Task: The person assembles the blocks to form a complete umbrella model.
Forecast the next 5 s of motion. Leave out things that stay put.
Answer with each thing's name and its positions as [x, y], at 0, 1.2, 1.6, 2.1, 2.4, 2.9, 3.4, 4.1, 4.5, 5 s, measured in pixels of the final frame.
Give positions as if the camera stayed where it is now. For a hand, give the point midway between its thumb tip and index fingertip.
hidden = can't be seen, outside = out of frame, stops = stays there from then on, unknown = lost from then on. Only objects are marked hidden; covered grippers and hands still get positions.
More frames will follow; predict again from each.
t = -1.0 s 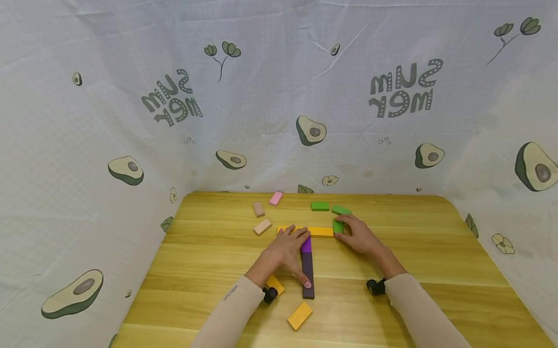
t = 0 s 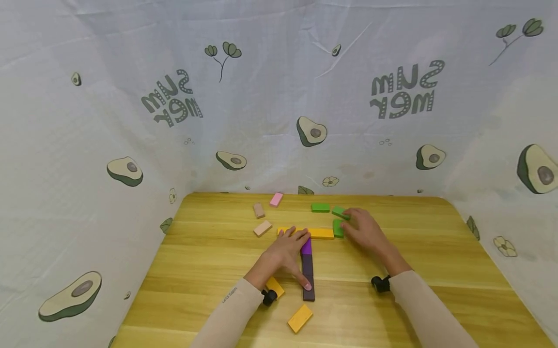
green block: [341, 212] [339, 211] [331, 210] [326, 211] stops
right hand: [354, 220] [351, 213] [342, 211] stops

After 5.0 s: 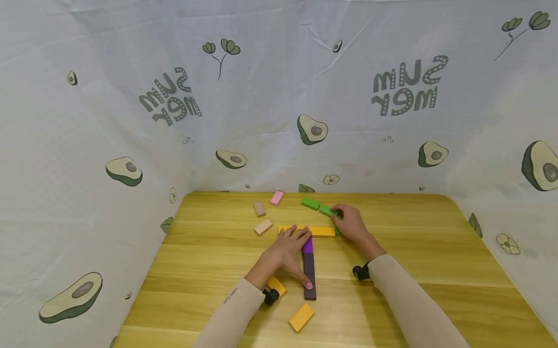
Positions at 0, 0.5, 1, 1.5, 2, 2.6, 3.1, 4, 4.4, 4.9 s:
right hand: [343, 214] [344, 213] [343, 212] [337, 206] [328, 206] [325, 206] [326, 206] [329, 204] [339, 207] [333, 220]

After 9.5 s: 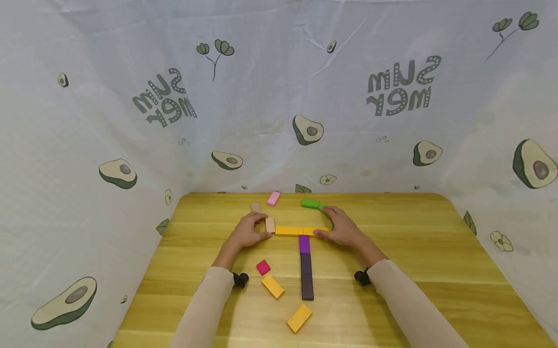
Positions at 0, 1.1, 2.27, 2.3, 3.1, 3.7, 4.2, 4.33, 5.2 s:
natural wood block: [255, 208] [255, 208] [255, 209] [255, 209] [256, 211] [270, 207] [276, 208] stops
left hand: [279, 227] [274, 220] [266, 211] [266, 211] [266, 212] [281, 208] [288, 209] stops

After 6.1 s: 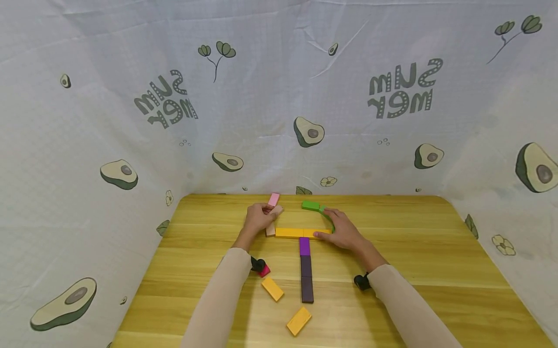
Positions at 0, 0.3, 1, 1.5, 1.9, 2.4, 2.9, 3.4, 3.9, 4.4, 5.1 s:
light pink block: [274, 199] [274, 199] [274, 200] [273, 200] [271, 202] [274, 199] [288, 199] [292, 205] stops
left hand: [286, 212] [280, 207] [278, 203] [281, 204] [280, 205] [283, 202] [298, 202] [301, 206] stops

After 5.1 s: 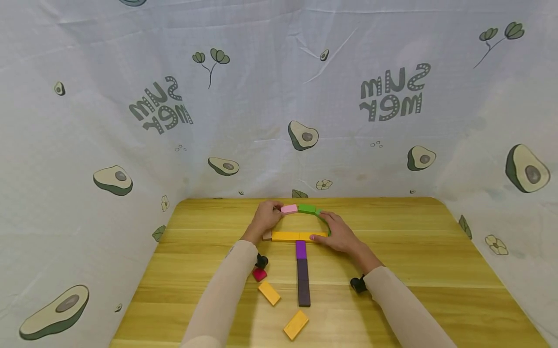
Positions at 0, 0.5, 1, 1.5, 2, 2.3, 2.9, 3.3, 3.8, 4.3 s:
left hand: [294, 210] [294, 209] [292, 211] [288, 212] [286, 210] [284, 212] [276, 228] [282, 245] [293, 270] [303, 289]

